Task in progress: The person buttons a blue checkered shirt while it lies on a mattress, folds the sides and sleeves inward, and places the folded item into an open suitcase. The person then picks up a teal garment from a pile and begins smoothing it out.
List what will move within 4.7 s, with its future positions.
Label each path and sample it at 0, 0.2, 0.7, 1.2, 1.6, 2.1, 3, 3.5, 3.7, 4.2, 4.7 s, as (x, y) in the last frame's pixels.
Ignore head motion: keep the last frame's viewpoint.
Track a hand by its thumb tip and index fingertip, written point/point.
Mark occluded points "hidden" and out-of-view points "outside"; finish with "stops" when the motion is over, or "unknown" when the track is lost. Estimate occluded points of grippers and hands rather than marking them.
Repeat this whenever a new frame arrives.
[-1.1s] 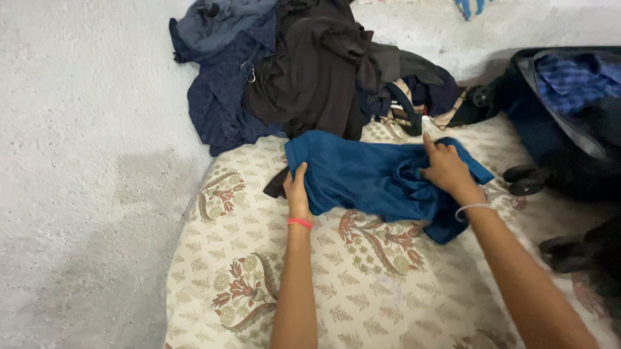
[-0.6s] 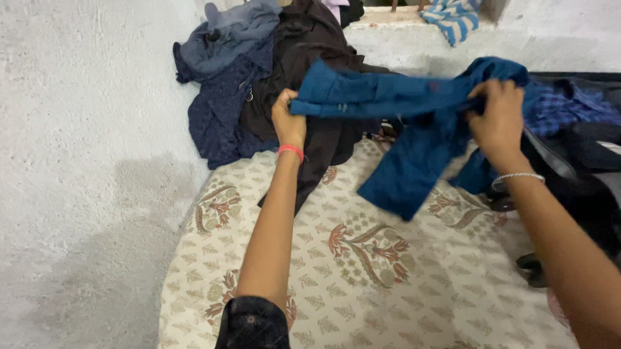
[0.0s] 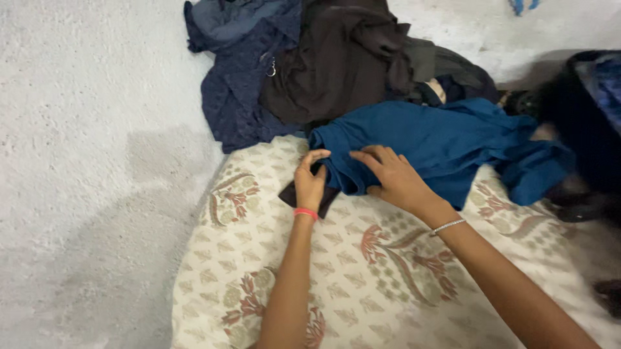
teal garment: (432, 147) (425, 142) (437, 145) (445, 152) (453, 149) (454, 153) (432, 151) (423, 155) stops
left hand: (324, 168)/(327, 153) (324, 169)/(321, 150) (331, 186)/(346, 178) (339, 165)/(338, 156) (350, 170)/(344, 162) (349, 169)/(350, 158) (282, 153)/(281, 149) (281, 152)/(279, 148) (283, 152)/(281, 148) (295, 111)/(294, 109) (293, 109)/(286, 99)
right hand: (372, 191)/(354, 156) (360, 187)/(343, 166) (388, 113)/(395, 107) (351, 163)/(352, 149) (362, 170)/(354, 162) (362, 175)/(355, 167) (389, 176)/(384, 157) (399, 156)/(401, 146) (395, 161)/(395, 152) (474, 141)/(467, 137) (442, 125)/(446, 117)

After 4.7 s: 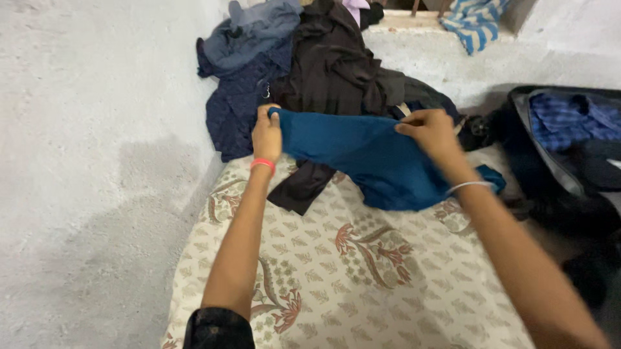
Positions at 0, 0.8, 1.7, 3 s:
teal garment: (388, 157) (371, 181) (372, 154) (363, 155)
left hand: (278, 114)/(273, 106) (284, 139)/(281, 137) (295, 152)/(294, 145) (291, 155)/(293, 149)
right hand: (400, 129)/(404, 123) (391, 191)/(398, 181) (414, 177)/(409, 163) (392, 167)/(396, 166)

